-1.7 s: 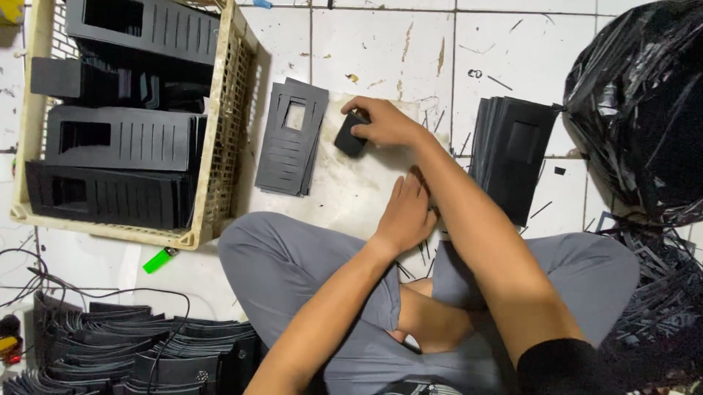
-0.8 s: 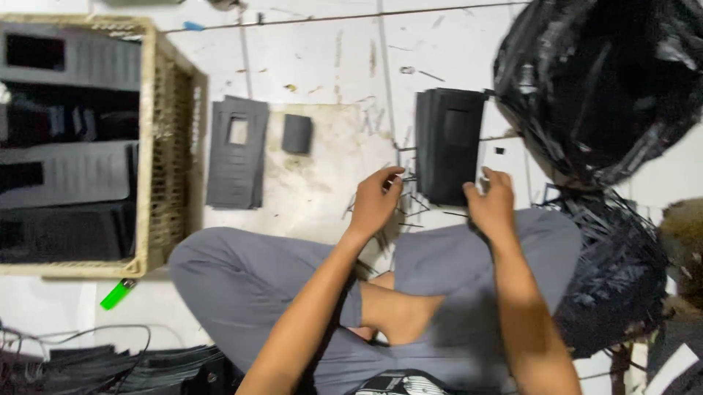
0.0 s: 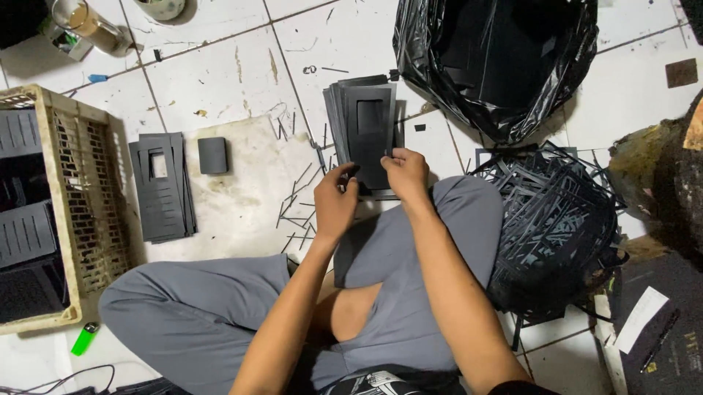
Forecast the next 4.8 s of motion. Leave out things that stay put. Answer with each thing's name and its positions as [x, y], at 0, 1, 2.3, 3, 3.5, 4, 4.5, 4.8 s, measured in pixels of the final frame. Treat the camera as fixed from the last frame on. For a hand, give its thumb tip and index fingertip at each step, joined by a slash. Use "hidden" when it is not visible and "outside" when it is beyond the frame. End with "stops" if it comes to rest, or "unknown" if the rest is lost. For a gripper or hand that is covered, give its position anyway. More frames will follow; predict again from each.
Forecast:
black slotted wallet panel with window: [370, 140] [285, 248] [282, 246] [294, 203] [222, 190] [211, 188] [252, 189] [278, 204]
thin black border offcut: hidden [308, 229] hidden hidden [296, 214] [285, 229] [273, 245] [296, 256]
left hand: [352, 181]/[352, 163] [270, 203]/[276, 198] [263, 196]/[279, 200] [286, 197]/[284, 215] [206, 190]/[215, 191] [180, 193]/[190, 194] [226, 188]/[233, 182] [263, 194]/[267, 195]
right hand: [384, 159]/[388, 154] [306, 242]/[318, 242] [294, 214]/[294, 220] [316, 184]/[307, 172] [325, 225]/[332, 232] [312, 250]/[330, 242] [293, 261]/[291, 246] [320, 200]/[312, 193]

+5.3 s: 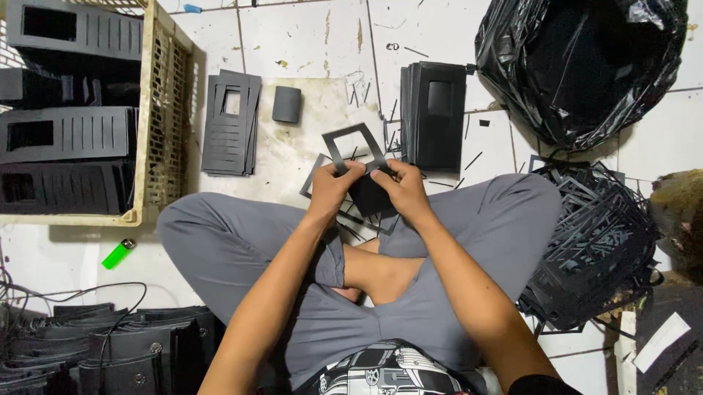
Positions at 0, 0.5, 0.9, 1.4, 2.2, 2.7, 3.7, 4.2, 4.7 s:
black slotted wallet panel with window: [362, 172] [357, 168] [360, 166] [359, 163] [358, 164] [359, 170] [361, 169] [356, 161] [357, 158]
left hand: [366, 168]/[363, 167] [353, 160]/[350, 157] [370, 169]/[365, 169] [364, 165]/[362, 163] [366, 167]/[363, 167] [365, 162]/[361, 164] [371, 171]/[369, 180] [363, 162]/[359, 167] [373, 171]/[368, 171]

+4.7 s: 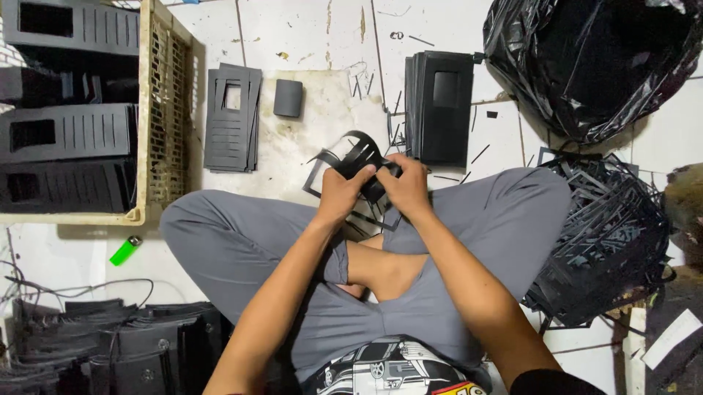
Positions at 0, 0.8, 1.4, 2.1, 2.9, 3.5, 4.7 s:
black slotted wallet panel with window: [359, 157] [360, 158] [355, 155] [356, 155] [358, 154] [349, 149] [345, 148]
left hand: [375, 170]/[369, 170] [373, 162]/[363, 160] [368, 164]/[363, 165] [372, 167]/[362, 169] [363, 161]/[362, 159] [356, 159]/[356, 162] [356, 159]/[354, 165]
right hand: [382, 170]/[380, 169] [376, 168]/[377, 167] [379, 170]/[378, 167] [379, 168]/[378, 166] [385, 162]/[383, 163] [365, 174]/[362, 163] [361, 173]/[363, 173]

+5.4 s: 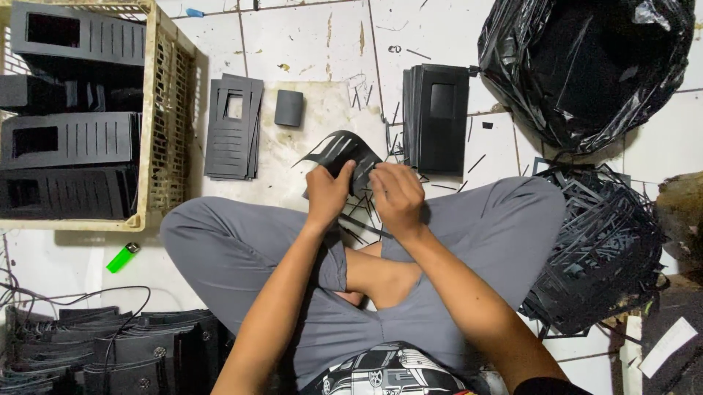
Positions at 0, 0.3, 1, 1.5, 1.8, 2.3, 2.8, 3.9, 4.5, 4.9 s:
black slotted wallet panel with window: [347, 155] [343, 150] [354, 162] [350, 160] [351, 162] [346, 163] [349, 166] [358, 172] stops
left hand: [349, 161]/[342, 187] [348, 165]/[345, 176] [365, 163]/[362, 169] [358, 168]/[360, 172] [358, 170]/[357, 178] [347, 161]/[347, 171] [358, 162]/[343, 186] [357, 164]/[356, 185] [371, 180]/[367, 191] [363, 184]/[361, 192]
right hand: [370, 171]/[372, 173] [358, 184]/[360, 184] [373, 174]/[372, 173] [362, 175]/[362, 171] [360, 180]/[353, 181] [365, 187]/[368, 191] [362, 176]/[365, 168] [370, 170]/[371, 169] [374, 168]/[374, 169] [368, 174]/[368, 177]

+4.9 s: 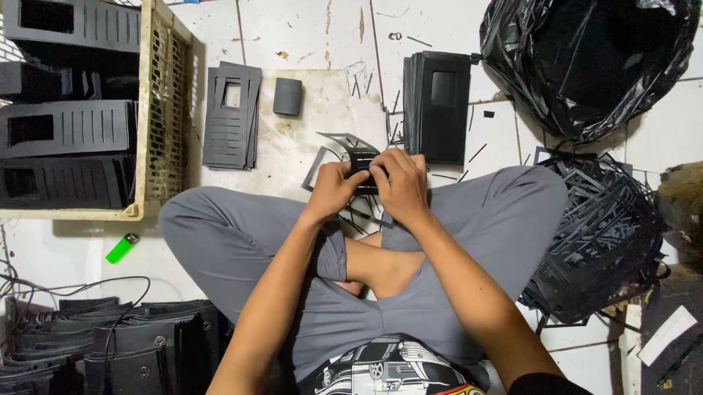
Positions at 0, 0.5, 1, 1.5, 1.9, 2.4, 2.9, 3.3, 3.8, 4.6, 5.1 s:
black slotted wallet panel with window: [360, 162] [362, 153] [318, 145] [222, 116] [229, 115] stops
black slotted wallet panel with window: [445, 106] [445, 106] [445, 106] [445, 106] [445, 106] [435, 109] [406, 134] [364, 168] [363, 184] [360, 202] [365, 185]
thin black border offcut: hidden hidden hidden hidden hidden hidden hidden hidden hidden [380, 184] [337, 144]
left hand: [366, 176]/[363, 184] [359, 167]/[356, 140] [300, 153]/[293, 139] [205, 144]/[191, 137] [308, 132]/[309, 118] [424, 149]/[425, 127] [394, 114]/[398, 118] [375, 170]/[366, 157] [361, 193]/[360, 183] [367, 164]/[364, 178] [329, 140]/[340, 152]
right hand: [371, 166]/[371, 169] [403, 153]/[393, 162] [341, 158]/[341, 136] [276, 145]/[272, 133] [431, 140]/[430, 138] [468, 135]/[465, 128] [443, 137]/[446, 116] [385, 160]/[386, 157] [398, 150]/[389, 128] [384, 141]/[387, 129] [385, 152]/[382, 154]

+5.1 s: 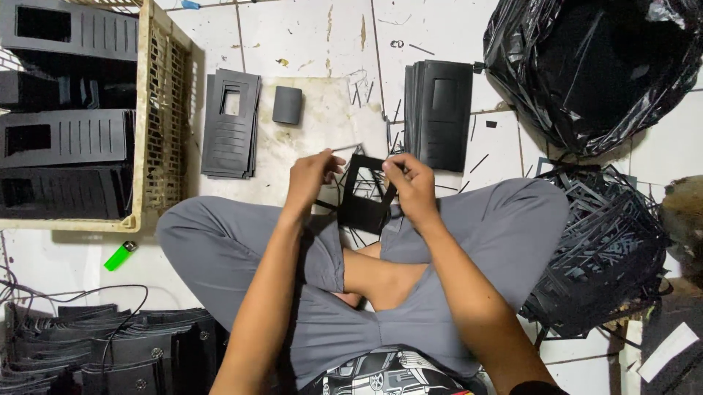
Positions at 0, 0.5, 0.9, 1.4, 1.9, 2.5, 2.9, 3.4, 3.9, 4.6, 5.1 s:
black slotted wallet panel with window: [366, 195] [377, 178] [302, 140] [371, 177] [364, 168] [360, 172] [362, 172] [357, 170] [363, 172] stops
thin black border offcut: [338, 159] [384, 127] [380, 142] stops
left hand: [330, 152]/[341, 163] [372, 177]/[364, 183] [286, 143]/[289, 151] [350, 166]/[352, 168] [363, 173]/[360, 168] [361, 169]/[355, 166] [359, 171]/[355, 164] [361, 173]/[357, 162] [363, 173]/[361, 167] [352, 166]/[354, 163] [362, 171]/[360, 169]
right hand: [386, 165]/[383, 167] [413, 141]/[402, 133] [361, 192]/[364, 179] [383, 167]/[380, 161] [372, 173]/[373, 173] [372, 170]/[371, 170] [372, 172]/[371, 172] [370, 177]/[368, 176] [376, 174]/[374, 173] [375, 173]/[372, 174] [364, 177]/[369, 180]

